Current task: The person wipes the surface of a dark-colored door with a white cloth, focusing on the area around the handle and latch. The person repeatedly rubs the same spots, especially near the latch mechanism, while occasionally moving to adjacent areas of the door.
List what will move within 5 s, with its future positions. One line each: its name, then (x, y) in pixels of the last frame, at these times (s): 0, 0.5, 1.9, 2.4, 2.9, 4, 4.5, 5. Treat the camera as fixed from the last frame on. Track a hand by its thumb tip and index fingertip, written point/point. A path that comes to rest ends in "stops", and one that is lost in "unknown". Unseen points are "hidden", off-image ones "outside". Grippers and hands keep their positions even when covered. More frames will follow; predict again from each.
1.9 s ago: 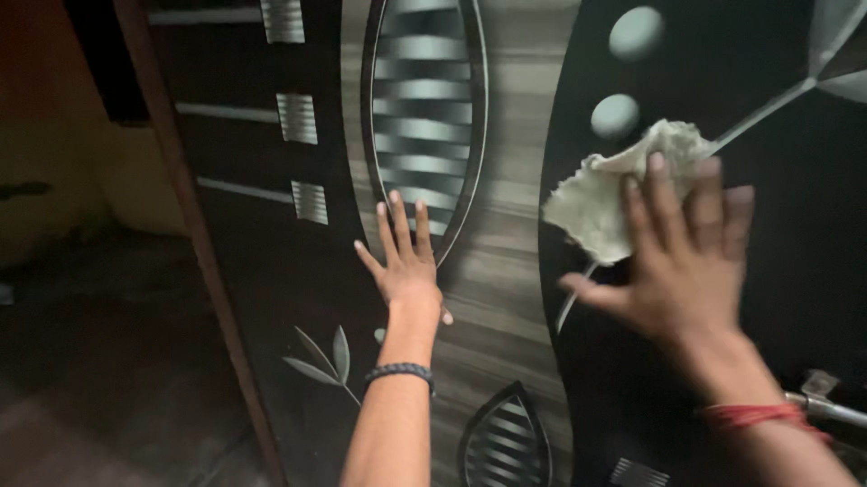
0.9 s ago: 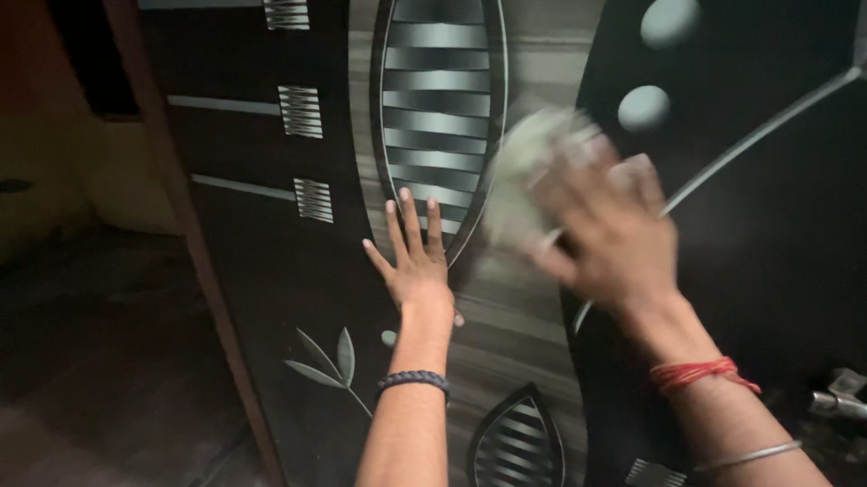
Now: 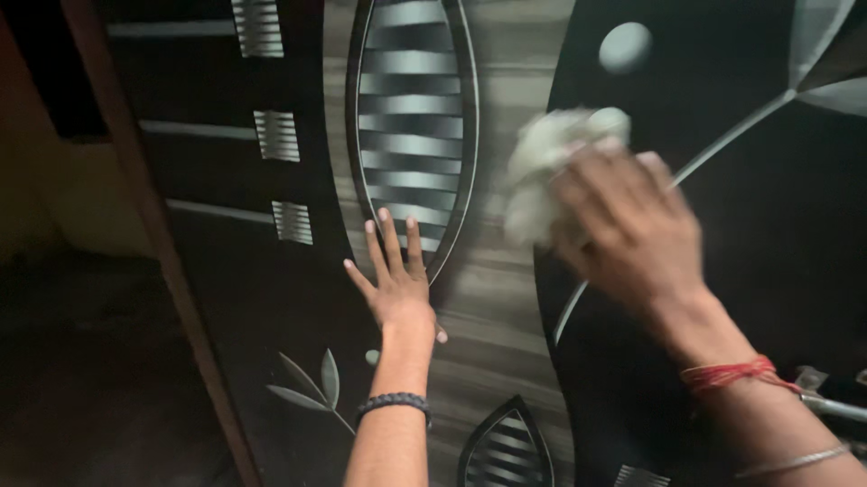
white cloth: (561, 173) (586, 248) (620, 8) outside outside (597, 211) (568, 346) (749, 266)
right hand: (553, 227)/(554, 177) (583, 291)/(564, 245) (619, 51)/outside unknown

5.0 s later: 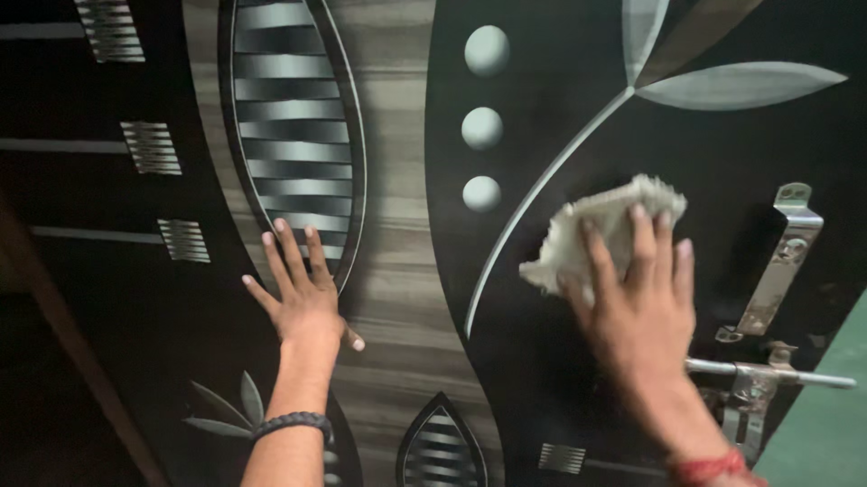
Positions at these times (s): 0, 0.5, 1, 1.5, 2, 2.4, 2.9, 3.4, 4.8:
white cloth: (603, 235) (590, 231) (472, 346) (596, 79) (649, 18) (709, 17) (719, 79) (455, 317) (451, 18)
right hand: (569, 277)/(589, 222) (561, 277)/(571, 228) (495, 378)/(460, 354) (553, 158)/(572, 65) (585, 101)/outside (681, 62)/outside (623, 143)/(704, 45) (446, 367)/(430, 320) (450, 59)/outside

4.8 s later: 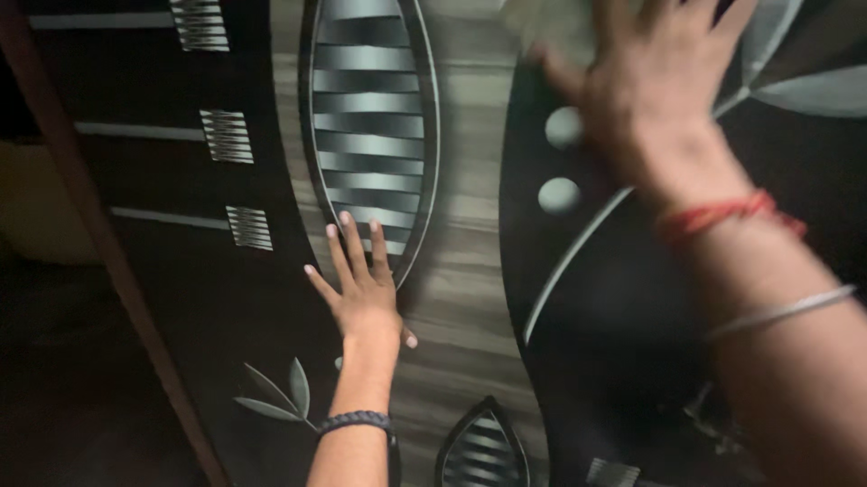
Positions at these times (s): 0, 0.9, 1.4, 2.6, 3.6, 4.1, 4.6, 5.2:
white cloth: (558, 24) (645, 435) (645, 460) (601, 402) (588, 319) (644, 401) (589, 339) (500, 357)
left hand: (413, 345)/(369, 221) (416, 353)/(368, 225) outside (676, 479)/(633, 403) (632, 389)/(619, 334) outside/(680, 439) (638, 407)/(617, 346) (566, 425)/(539, 363)
right hand: (549, 66)/outside (624, 476)/(639, 431) outside/(665, 459) outside/(698, 441) outside/(690, 450) stops

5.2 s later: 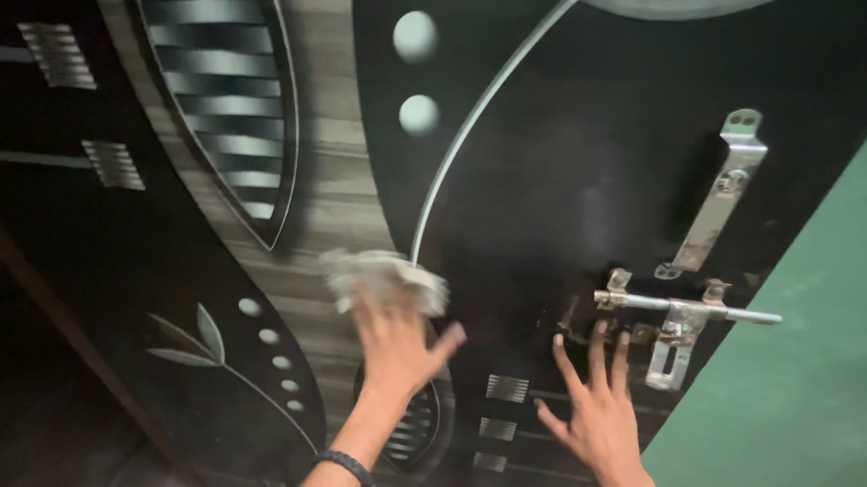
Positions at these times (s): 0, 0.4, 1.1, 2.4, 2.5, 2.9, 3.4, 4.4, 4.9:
white cloth: (386, 283) (429, 295) (347, 254) (356, 211) (427, 237) (404, 196) (536, 178) (358, 281) (528, 312)
left hand: (453, 335)/(421, 283) (459, 377)/(462, 311) (399, 314)/(368, 246) (430, 260)/(378, 195) (455, 311)/(461, 246) (466, 251)/(424, 187) (547, 248)/(553, 188) (413, 275)/(359, 264) (512, 367)/(545, 332)

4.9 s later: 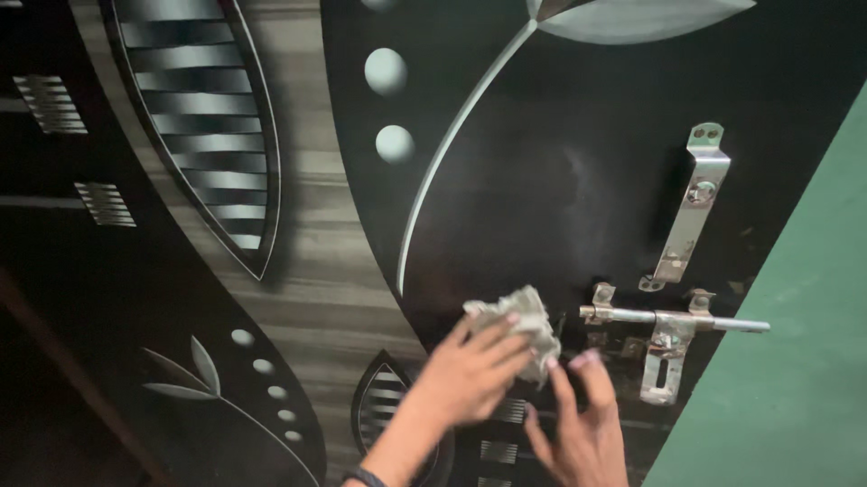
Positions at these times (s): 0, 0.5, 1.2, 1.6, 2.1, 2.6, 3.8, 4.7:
white cloth: (515, 330) (545, 367) (558, 392) (645, 403) (655, 393) (667, 397) (667, 386) (504, 388)
left hand: (500, 385)/(531, 350) (460, 274)/(364, 200) (441, 324)/(356, 213) stops
right hand: (529, 412)/(551, 361) (526, 428)/(533, 376) (530, 442)/(555, 403) (550, 417)/(627, 390) (571, 412)/(636, 389) (581, 412)/(632, 397) (586, 405)/(653, 390) (511, 445)/(514, 388)

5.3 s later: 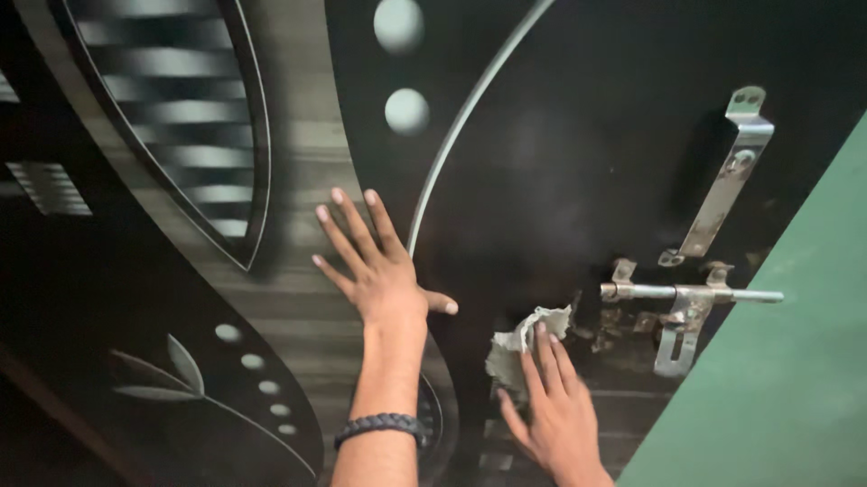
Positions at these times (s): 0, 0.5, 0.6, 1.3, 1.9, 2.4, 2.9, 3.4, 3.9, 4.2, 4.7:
white cloth: (526, 349) (513, 358) (511, 367) (515, 356) (527, 330) (526, 344) (517, 364) (521, 367) (526, 343) (526, 349) (536, 332)
right hand: (509, 403)/(530, 352) (490, 408)/(529, 359) (484, 414)/(523, 357) (483, 405)/(528, 341) (491, 384)/(537, 326) (501, 394)/(537, 340) (493, 421)/(519, 350) (496, 422)/(523, 354) (506, 401)/(531, 350) (505, 405)/(534, 340) (509, 391)/(542, 333)

